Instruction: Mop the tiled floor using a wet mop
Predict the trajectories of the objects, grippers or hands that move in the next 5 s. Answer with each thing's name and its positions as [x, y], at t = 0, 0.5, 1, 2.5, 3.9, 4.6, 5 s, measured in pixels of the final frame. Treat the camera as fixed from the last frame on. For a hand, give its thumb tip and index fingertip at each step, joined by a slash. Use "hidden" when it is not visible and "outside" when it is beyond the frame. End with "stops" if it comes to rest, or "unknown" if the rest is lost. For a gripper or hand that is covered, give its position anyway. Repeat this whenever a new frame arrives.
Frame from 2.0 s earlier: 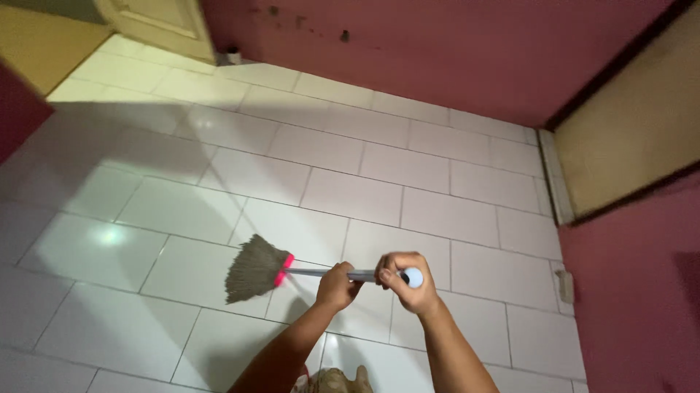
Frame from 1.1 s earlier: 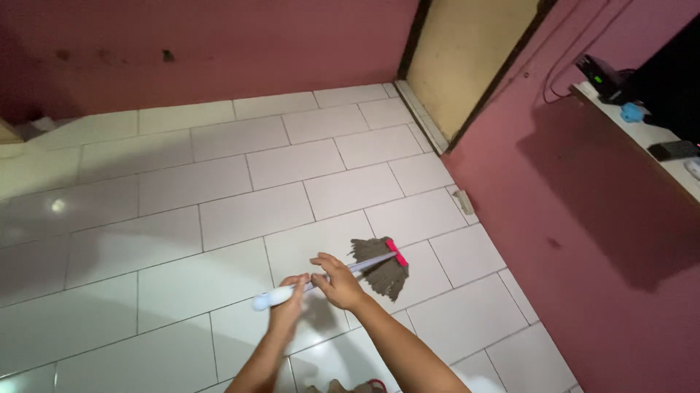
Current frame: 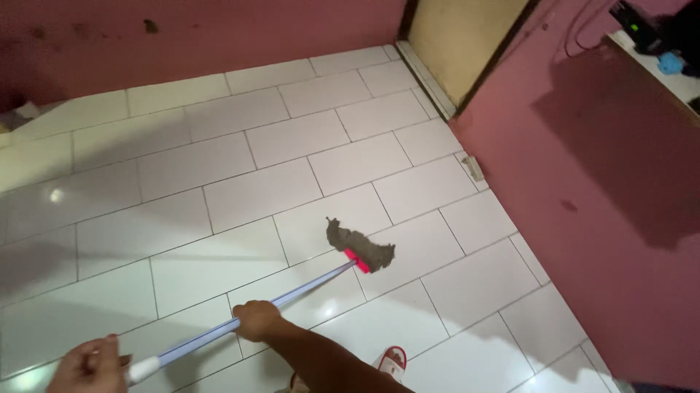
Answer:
string mop with pink clamp and blue-grey handle: [293, 295] [388, 258] [458, 241] [325, 232] [435, 230] [333, 277] [367, 274]
left hand: [116, 338]/[118, 347] [283, 254]/[282, 252] [394, 242]/[396, 246] [217, 261]/[224, 266] [361, 197]/[362, 205] [174, 226]/[178, 231] [237, 221]/[237, 224]
right hand: [233, 326]/[240, 324] [339, 276]/[345, 269] [411, 258]/[416, 259] [283, 262]/[287, 256] [392, 243]/[395, 238] [262, 287]/[280, 283] [308, 278]/[317, 276]

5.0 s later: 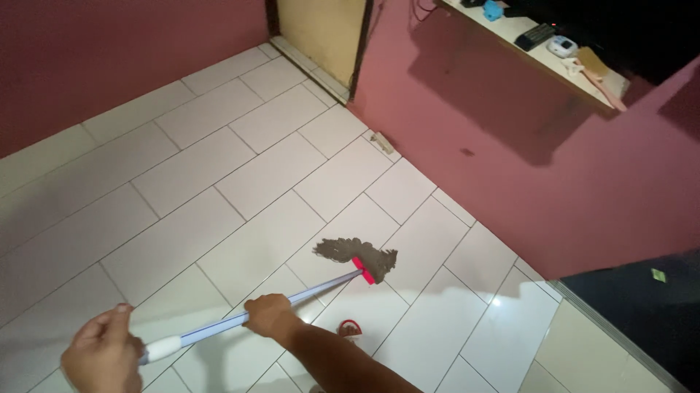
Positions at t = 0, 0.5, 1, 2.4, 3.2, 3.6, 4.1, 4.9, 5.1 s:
string mop with pink clamp and blue-grey handle: [301, 296] [387, 247] [431, 218] [209, 245] [154, 238] [176, 190] [178, 151] [192, 157] [158, 164]
left hand: [124, 307]/[126, 310] [291, 248]/[292, 248] [382, 222]/[386, 228] [101, 319]/[132, 317] [197, 265]/[189, 261] [253, 194]/[247, 193] [237, 158]/[237, 154] [250, 169]/[249, 170] [211, 186]/[216, 177]
right hand: [243, 324]/[255, 317] [350, 268]/[351, 262] [397, 241]/[406, 228] [173, 295]/[193, 271] [185, 270]/[181, 264] [205, 221]/[199, 217] [223, 166]/[219, 165] [265, 114]/[273, 129] [224, 150]/[228, 154]

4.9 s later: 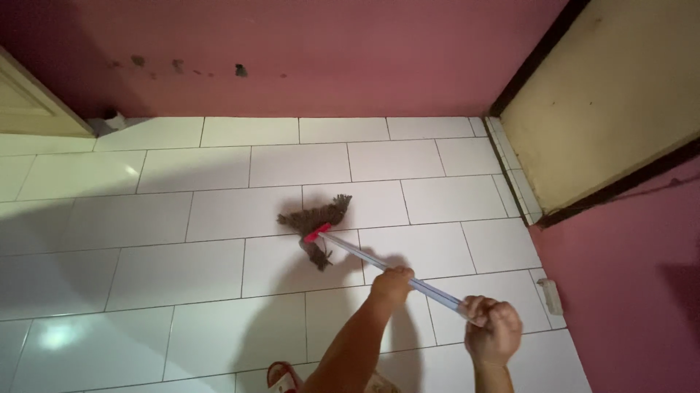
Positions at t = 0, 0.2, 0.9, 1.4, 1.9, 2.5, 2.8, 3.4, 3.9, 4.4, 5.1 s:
string mop with pink clamp and blue-grey handle: [372, 260] [339, 242] [350, 261] [324, 276] [189, 271] [190, 309] [257, 303] [237, 324] [91, 368] outside [138, 378]
left hand: [410, 286]/[408, 284] [364, 273]/[372, 265] [389, 296]/[396, 277] [358, 292]/[365, 285] [236, 290]/[236, 271] [267, 314]/[251, 294] [329, 291]/[319, 281] [295, 305]/[290, 304] [186, 337]/[168, 324] [96, 382]/[67, 362] [228, 334]/[228, 329]
right hand: [490, 312]/[486, 327] [414, 302]/[414, 305] [481, 294]/[475, 315] [457, 295]/[459, 315] [264, 264]/[273, 281] [276, 271]/[285, 286] [366, 239]/[376, 259] [343, 289]/[354, 291] [160, 337]/[171, 335] [32, 388]/[49, 392] [215, 320]/[222, 337]

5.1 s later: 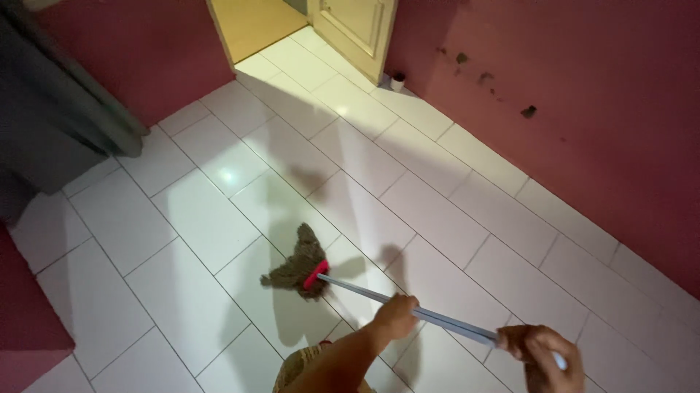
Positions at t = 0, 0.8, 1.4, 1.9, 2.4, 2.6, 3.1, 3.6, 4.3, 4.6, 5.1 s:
string mop with pink clamp and blue-grey handle: [372, 295] [321, 265] [232, 187] [230, 184] [285, 245] [304, 266] [268, 255] [181, 206] [144, 177] [165, 195] [234, 251]
left hand: [417, 316]/[415, 312] [353, 282]/[358, 276] [278, 226]/[275, 206] [272, 224]/[278, 202] [336, 264]/[337, 263] [359, 280]/[365, 278] [305, 272]/[314, 269] [228, 230]/[231, 224] [186, 218]/[193, 194] [220, 234]/[221, 210] [295, 267]/[301, 263]
right hand: [526, 340]/[517, 356] [416, 310]/[421, 320] [267, 209]/[272, 218] [279, 206]/[282, 216] [378, 247]/[379, 266] [421, 268]/[431, 285] [353, 272]/[362, 283] [220, 221]/[224, 231] [196, 211]/[190, 207] [200, 207]/[198, 212] [333, 246]/[328, 249]

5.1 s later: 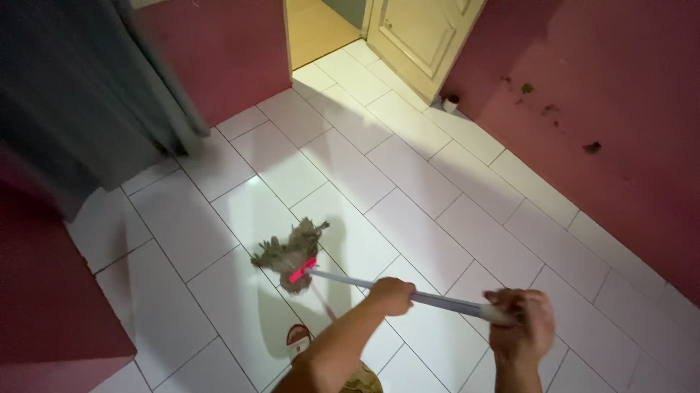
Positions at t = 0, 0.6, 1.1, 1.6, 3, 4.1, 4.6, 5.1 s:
string mop with pink clamp and blue-grey handle: [363, 284] [325, 282] [236, 237] [168, 200] [328, 306] outside [424, 361] [344, 276]
left hand: [409, 301]/[410, 295] [354, 295]/[362, 291] [276, 256]/[275, 245] [230, 240]/[223, 217] [369, 324]/[369, 304] outside outside [358, 306]/[363, 296]
right hand: [523, 303]/[511, 304] [437, 320]/[446, 325] [296, 259]/[301, 270] [213, 229]/[221, 234] [451, 366]/[454, 380] outside outside [418, 358]/[421, 366]

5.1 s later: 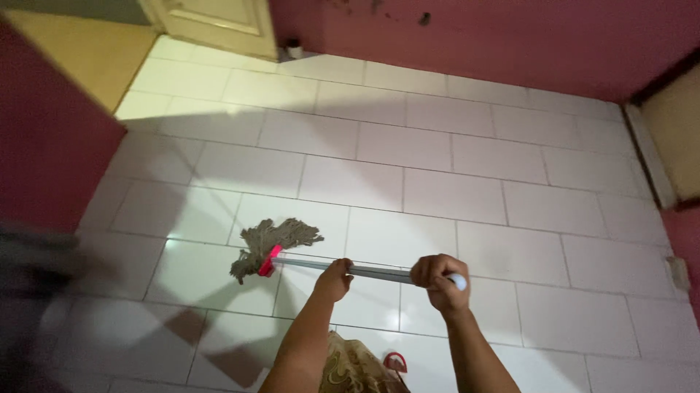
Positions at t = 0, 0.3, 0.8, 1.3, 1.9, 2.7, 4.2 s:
string mop with pink clamp and blue-grey handle: [326, 266] [256, 282] [239, 324] [337, 299] [494, 292] [592, 360] [282, 333]
left hand: [352, 276]/[350, 265] [290, 286]/[287, 274] [270, 310]/[268, 305] [353, 300]/[353, 283] [470, 309]/[479, 291] [593, 391]/[585, 382] [314, 333]/[307, 315]
right hand: [431, 282]/[436, 285] [333, 277]/[347, 281] [319, 290]/[331, 292] [451, 312]/[464, 322] outside outside [380, 357]/[391, 364]

